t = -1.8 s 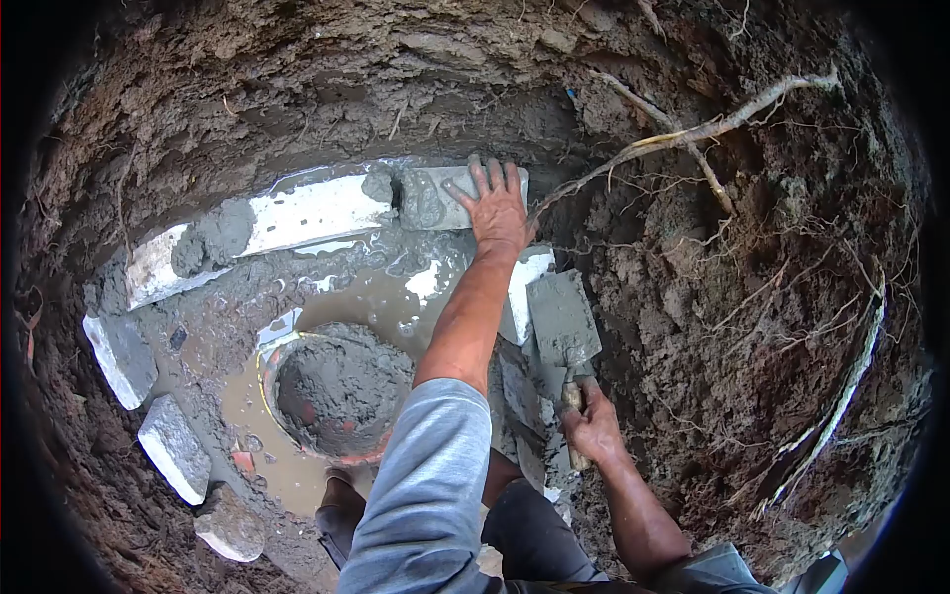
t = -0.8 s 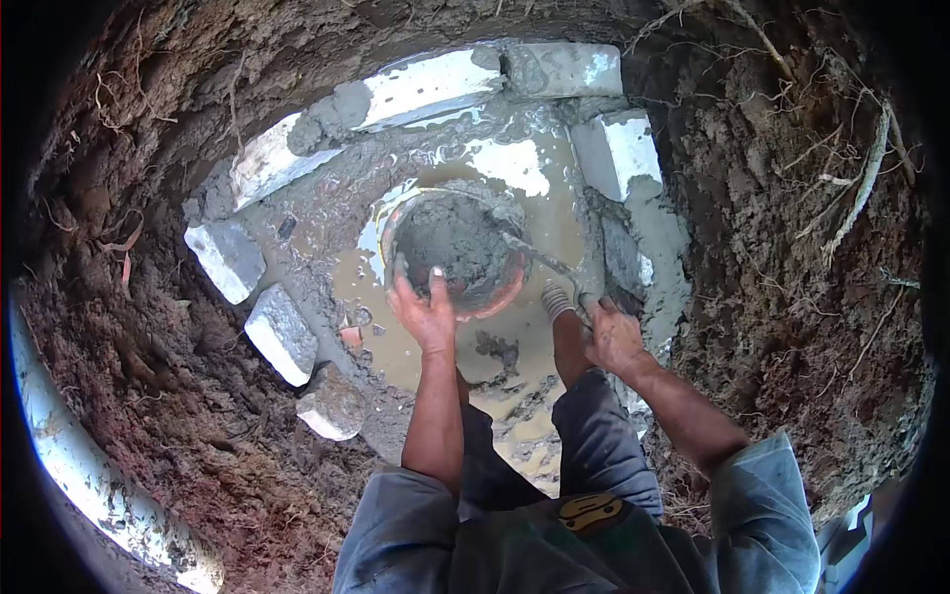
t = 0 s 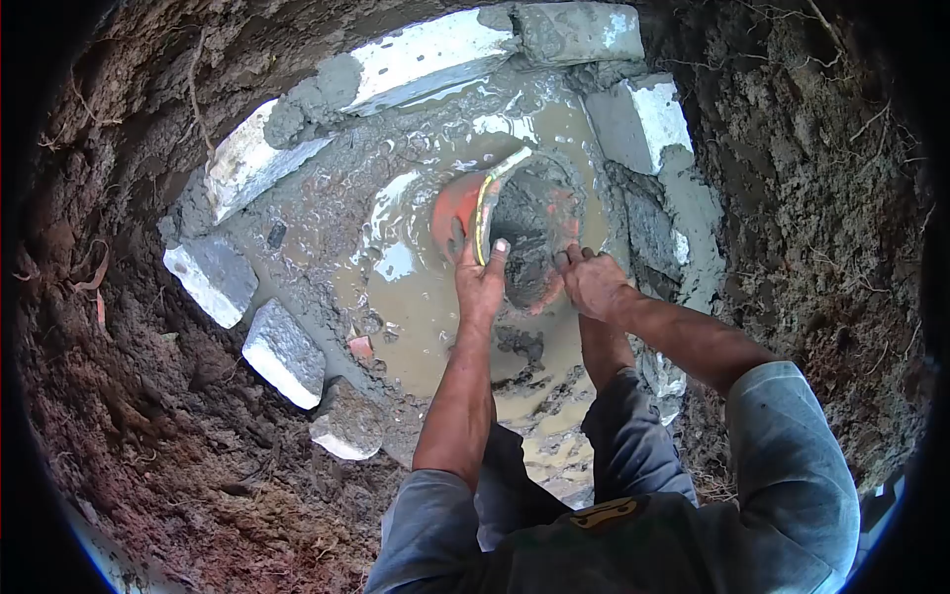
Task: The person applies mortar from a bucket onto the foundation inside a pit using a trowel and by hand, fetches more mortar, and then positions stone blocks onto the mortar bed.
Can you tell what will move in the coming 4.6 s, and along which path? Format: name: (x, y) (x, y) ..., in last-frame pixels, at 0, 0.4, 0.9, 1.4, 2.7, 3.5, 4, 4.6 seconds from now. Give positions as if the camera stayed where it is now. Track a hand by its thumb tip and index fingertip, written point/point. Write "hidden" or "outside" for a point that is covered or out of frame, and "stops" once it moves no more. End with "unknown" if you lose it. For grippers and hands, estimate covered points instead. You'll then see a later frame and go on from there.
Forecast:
orange mortar bucket: (508, 230) (507, 232) (496, 234) (474, 234) (467, 223) stops
wooden-handled metal trowel: (537, 252) (542, 241) (499, 258) (558, 228) (554, 19) (590, 26) (591, 39) (617, 71)
left hand: (500, 243)/(481, 221) (499, 254)/(485, 235) (450, 249)/(438, 228) (416, 220)/(404, 206) (487, 72)/(510, 57) (469, 68)/(489, 45) stops
right hand: (572, 279)/(572, 264) (571, 261)/(574, 258) (523, 291)/(520, 272) (635, 285)/(625, 261) (587, 111)/(599, 82) (622, 122)/(630, 90) (630, 122)/(631, 96) (630, 135)/(637, 113)

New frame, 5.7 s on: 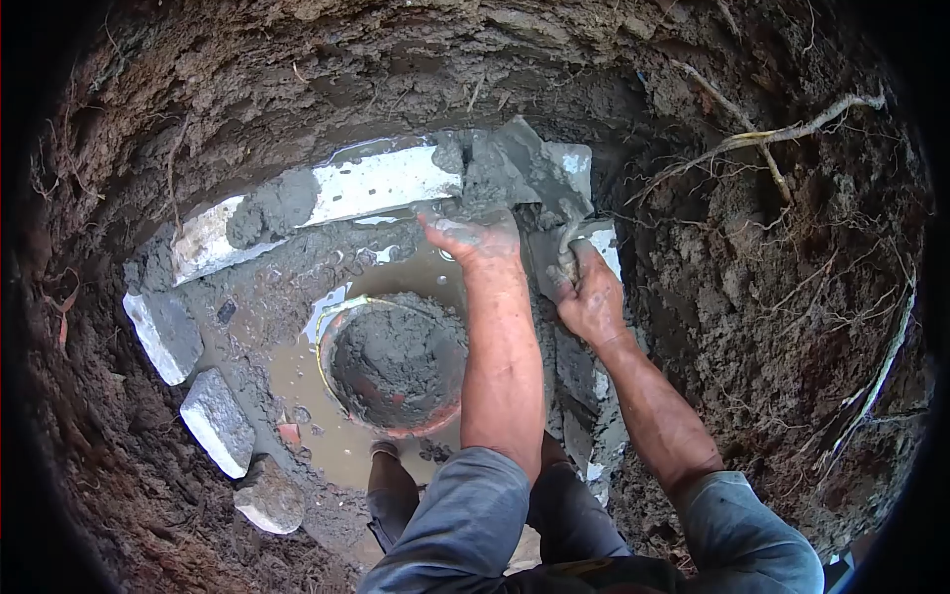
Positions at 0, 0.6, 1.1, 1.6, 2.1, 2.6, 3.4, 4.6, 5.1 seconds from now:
orange mortar bucket: (392, 365) (392, 365) (390, 378) (379, 384) (392, 371) (412, 370) (419, 366) (401, 373) (404, 371)
wooden-handled metal trowel: (546, 190) (546, 269) (523, 253) (522, 241) (436, 375) (417, 382) (432, 391) (544, 171) (490, 205)
left hand: (413, 199)/(435, 163) (389, 319)/(395, 303) (364, 392)/(373, 388) (359, 413)/(363, 405) (345, 379)/(335, 358) (378, 395)/(363, 364) (395, 385)/(386, 364) (351, 377)/(340, 365) (349, 380)/(342, 366)
right hand: (565, 277)/(571, 252) (543, 331)/(556, 313) (520, 296)/(522, 279) (528, 281)/(536, 264) (447, 397)/(455, 384) (467, 422)/(463, 398) (449, 428)/(454, 408) (592, 223)/(592, 205) (511, 243)/(521, 270)

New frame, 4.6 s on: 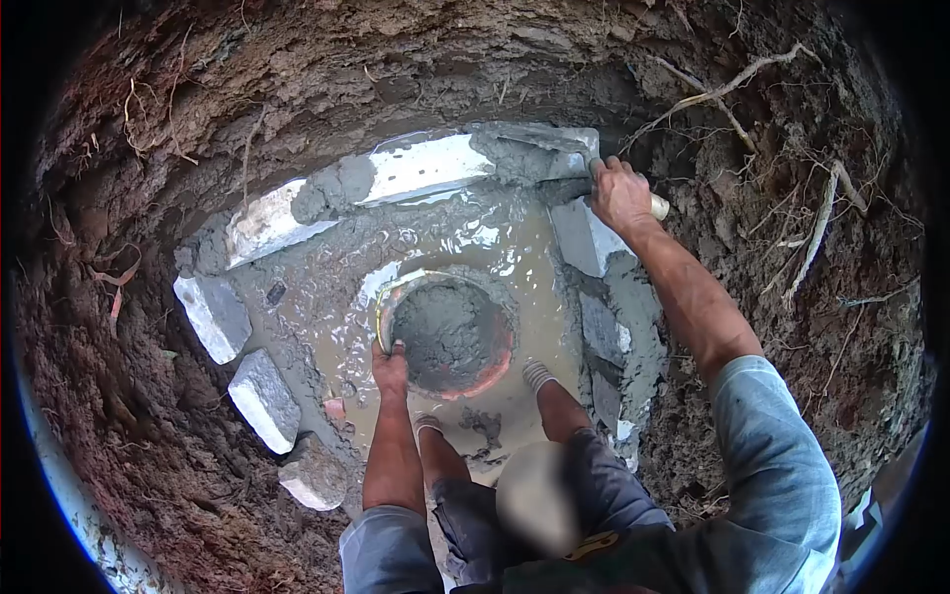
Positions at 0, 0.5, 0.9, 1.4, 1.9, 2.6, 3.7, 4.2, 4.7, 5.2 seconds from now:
orange mortar bucket: (447, 333) (448, 332) (454, 328) (461, 346) (411, 515) hidden hidden hidden hidden hidden
wooden-handled metal trowel: (561, 148) (521, 177) (499, 184) (536, 333) (388, 452) hidden hidden hidden hidden hidden
left hand: (400, 342)/(389, 331) (398, 345)/(390, 333) (412, 359)/(399, 343) (424, 383)/(413, 366) (384, 579)/(345, 539) unknown
right hand: (603, 187)/(601, 173) (539, 206)/(548, 228) (503, 221)/(501, 236) (568, 404)/(578, 377) (441, 494)/(450, 470) unknown

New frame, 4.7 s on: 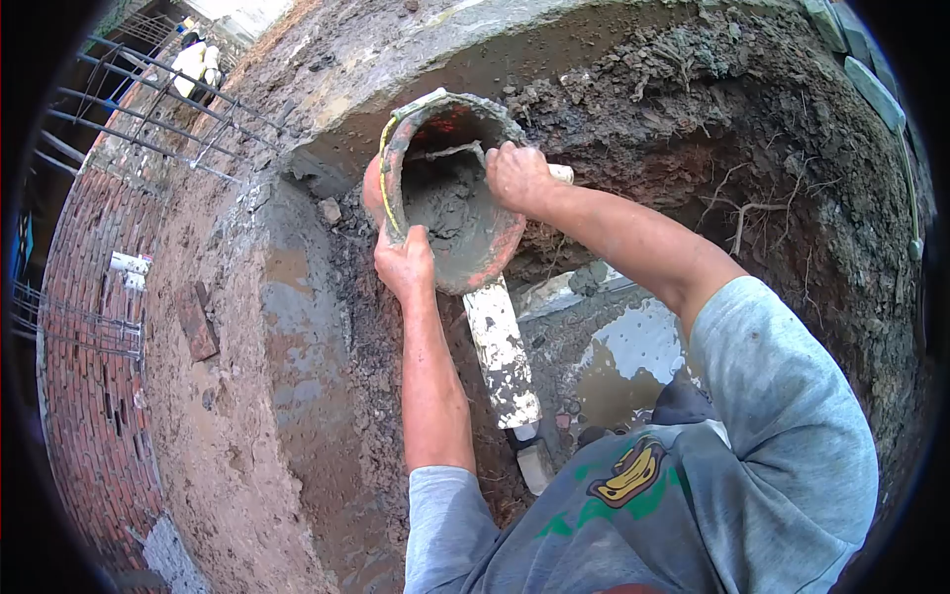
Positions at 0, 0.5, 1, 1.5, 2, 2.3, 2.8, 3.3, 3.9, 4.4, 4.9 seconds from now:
orange mortar bucket: (447, 193) (445, 196) (439, 191) (483, 203) (644, 297) (637, 355) (644, 355) (643, 346) (631, 363) (641, 351) (642, 353)
wooden-handled metal trowel: (460, 151) (459, 252) (462, 223) (680, 291) (726, 304) (717, 270) (706, 267) (715, 267) (679, 260) (715, 284) (703, 289)
left hand: (414, 229)/(399, 216) (415, 240)/(412, 229) (394, 228)/(382, 227) (415, 223)/(391, 208) (612, 314)/(602, 303) (617, 376)/(607, 368) (626, 373)/(619, 363) (624, 367)/(619, 356) (612, 381)/(606, 369) (623, 370)/(618, 361) (624, 372)/(621, 361)
right hand: (498, 174)/(504, 167) (478, 276)/(481, 280) (471, 275)/(482, 275) (695, 359)/(700, 358) (726, 334)/(727, 334) (716, 296)/(718, 296) (708, 288)/(715, 283) (721, 295)/(726, 291) (679, 273)/(678, 282) (717, 295)/(716, 304) (711, 313)/(716, 312)

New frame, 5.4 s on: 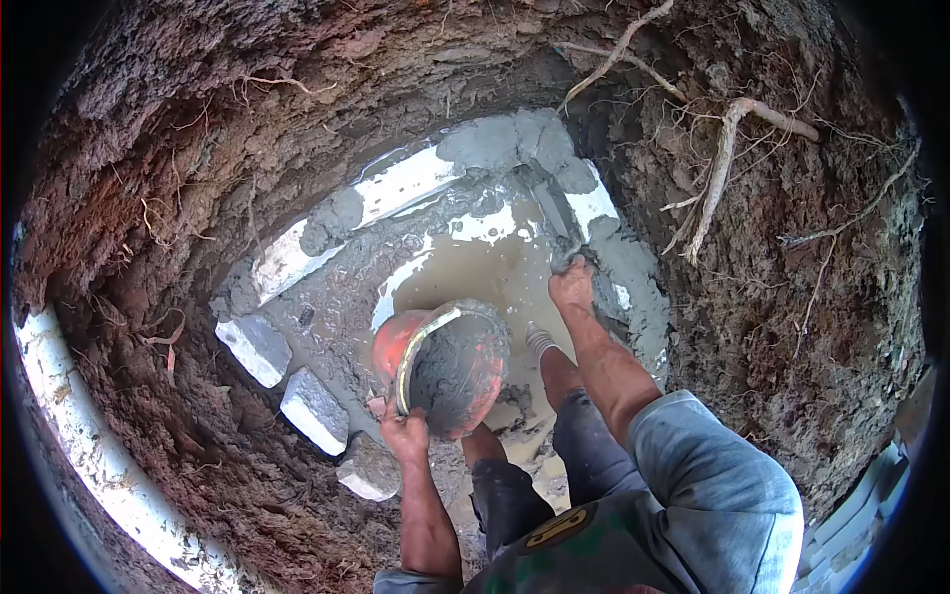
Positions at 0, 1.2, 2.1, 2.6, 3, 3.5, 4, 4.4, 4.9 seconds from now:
orange mortar bucket: (442, 368) (448, 367) (451, 359) (454, 353) (456, 363) (455, 403) outside hidden hidden
wooden-handled metal trowel: (558, 223) (547, 219) (531, 213) (565, 279) (576, 275) (645, 336) outside hidden hidden
left hand: (416, 413)/(408, 391) (419, 407)/(415, 384) (417, 399)/(413, 378) (416, 400)/(412, 378) (418, 401)/(414, 378) (396, 450)/(380, 418) unknown
right hand: (558, 277)/(574, 262) (544, 262)/(556, 250) (520, 243)/(530, 243) (553, 305)/(563, 296) (575, 306)/(584, 302) (648, 391)/(649, 374) outside unknown

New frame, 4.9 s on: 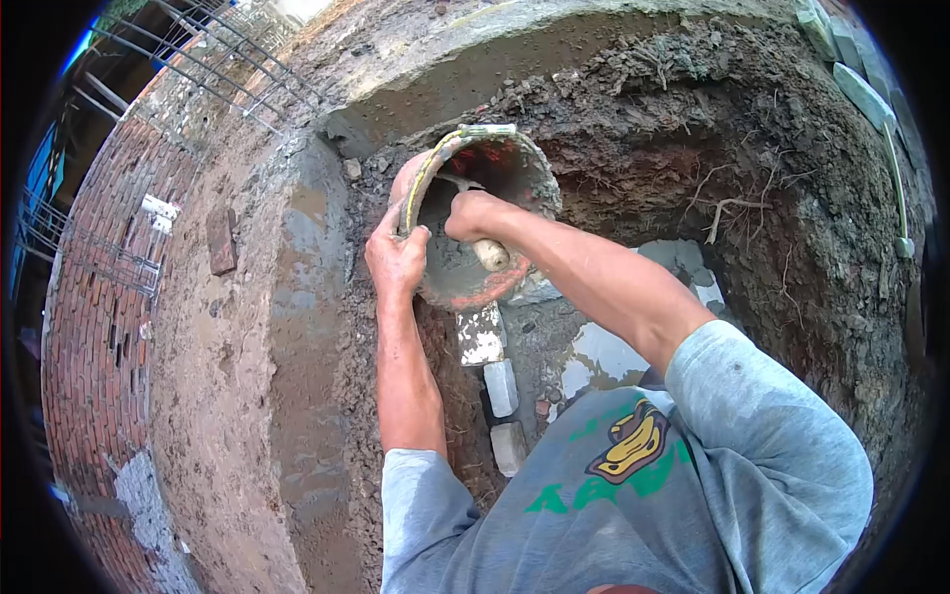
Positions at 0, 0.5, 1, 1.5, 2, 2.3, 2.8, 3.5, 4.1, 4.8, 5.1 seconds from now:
orange mortar bucket: (477, 215) (464, 204) (463, 204) (459, 200) (459, 199) (457, 196) (466, 187) (446, 201) (443, 208) (543, 184) (626, 242)
wooden-handled metal trowel: (460, 187) (460, 175) (477, 199) (487, 175) (507, 158) (468, 206) (481, 179) (469, 235) (451, 260) (530, 208) (623, 252)
left hand: (415, 227)/(401, 199) (422, 210)/(417, 189) (430, 211)/(426, 191) (434, 202)/(431, 186) (420, 203)/(419, 186) (418, 209)/(410, 186) (449, 189)/(437, 157) (423, 240)/(414, 220) (429, 260)/(421, 239) (463, 216)/(460, 200) (565, 233)/(566, 223)
right hand: (462, 238)/(466, 235) (494, 223)/(492, 213) (508, 241)/(511, 238) (522, 198)/(530, 189) (531, 217)/(552, 207) (495, 251)/(508, 247) (511, 198)/(513, 193) (504, 271)/(507, 255) (478, 299)/(483, 289) (546, 280)/(544, 277) (624, 315)/(624, 312)

